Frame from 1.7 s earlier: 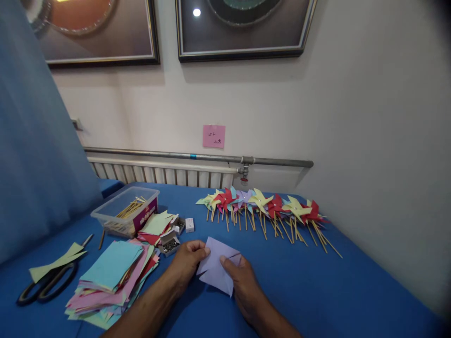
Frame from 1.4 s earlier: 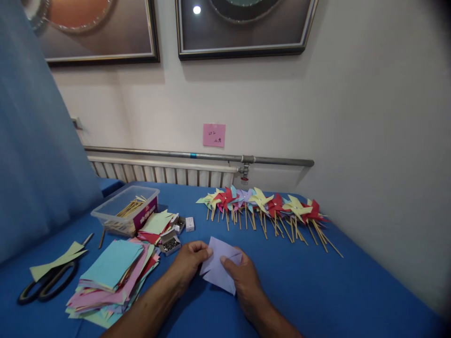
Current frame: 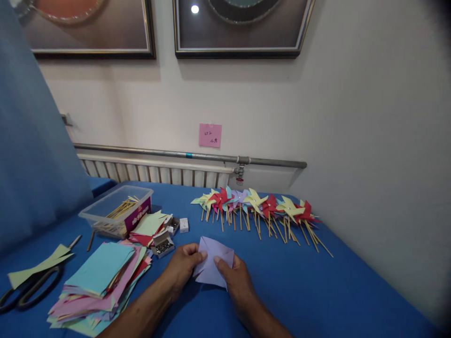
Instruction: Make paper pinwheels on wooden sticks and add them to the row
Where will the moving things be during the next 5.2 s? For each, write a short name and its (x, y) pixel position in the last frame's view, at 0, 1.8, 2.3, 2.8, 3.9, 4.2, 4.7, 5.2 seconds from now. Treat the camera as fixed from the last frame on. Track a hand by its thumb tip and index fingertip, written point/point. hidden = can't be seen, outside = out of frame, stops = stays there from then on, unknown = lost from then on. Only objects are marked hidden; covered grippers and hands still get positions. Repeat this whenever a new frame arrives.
left hand: (212, 250)/(206, 257) (217, 255)/(215, 258) (218, 255)/(216, 259) (219, 258)/(216, 260) (219, 259)/(214, 260) (213, 255)/(207, 256) (211, 251)/(206, 253) (210, 249)/(203, 253)

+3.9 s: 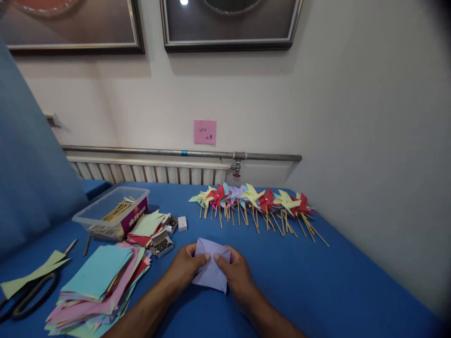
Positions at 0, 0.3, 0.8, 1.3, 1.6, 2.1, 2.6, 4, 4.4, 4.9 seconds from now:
left hand: (218, 254)/(214, 256) (212, 251)/(206, 253) (210, 247)/(205, 250) (208, 246)/(202, 250) (208, 244)/(199, 250) (206, 241)/(199, 247) (204, 242)/(199, 246) (202, 256)/(211, 261) (205, 259)/(210, 262) (211, 253)/(203, 260)
right hand: (212, 251)/(214, 254) (215, 247)/(214, 249) (212, 251)/(211, 249) (216, 247)/(212, 248) (216, 247)/(211, 247) (214, 248)/(211, 245) (213, 249)/(209, 250) stops

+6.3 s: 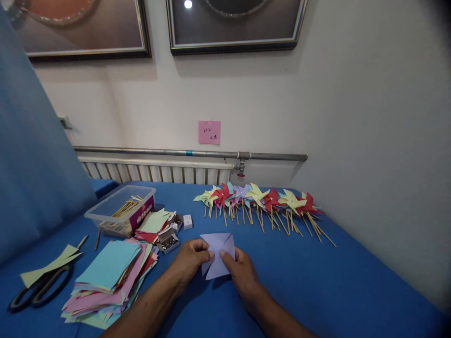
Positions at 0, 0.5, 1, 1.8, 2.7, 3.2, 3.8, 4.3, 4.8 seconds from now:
purple paper square: (217, 255) (217, 254) (218, 253) (218, 254) (216, 257) (213, 247) (219, 248) (217, 254) (218, 253)
left hand: (217, 253)/(211, 254) (217, 247)/(209, 253) (216, 250)/(210, 255) (217, 248)/(211, 253) (217, 255)/(215, 254) (212, 244)/(210, 247) (219, 246)/(215, 250) (219, 253)/(211, 252) (216, 253)/(212, 253)

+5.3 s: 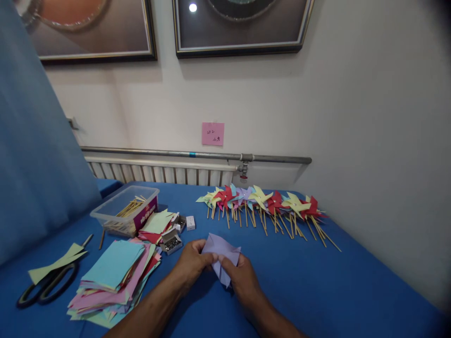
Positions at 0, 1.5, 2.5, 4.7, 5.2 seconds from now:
left hand: (222, 256)/(216, 256) (223, 257)/(217, 256) (223, 256)/(216, 255) (212, 252)/(220, 258) (215, 252)/(220, 262)

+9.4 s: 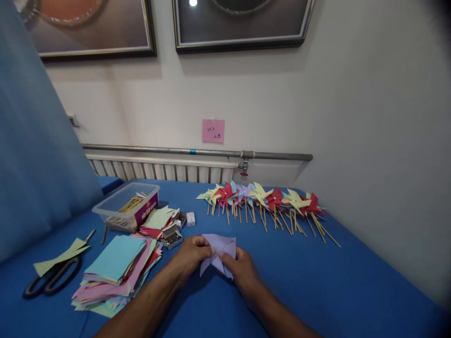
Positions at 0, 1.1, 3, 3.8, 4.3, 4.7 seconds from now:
purple paper square: (218, 253) (217, 255) (220, 244) (218, 250) stops
left hand: (217, 250)/(211, 251) (219, 256)/(221, 256) (223, 245)/(221, 241) (217, 252)/(214, 247) (215, 247)/(212, 241) (219, 250)/(214, 245)
right hand: (217, 250)/(216, 253) (216, 250)/(211, 250) (220, 242)/(215, 234) (214, 251)/(212, 243) (215, 249)/(214, 240) (216, 247)/(216, 243)

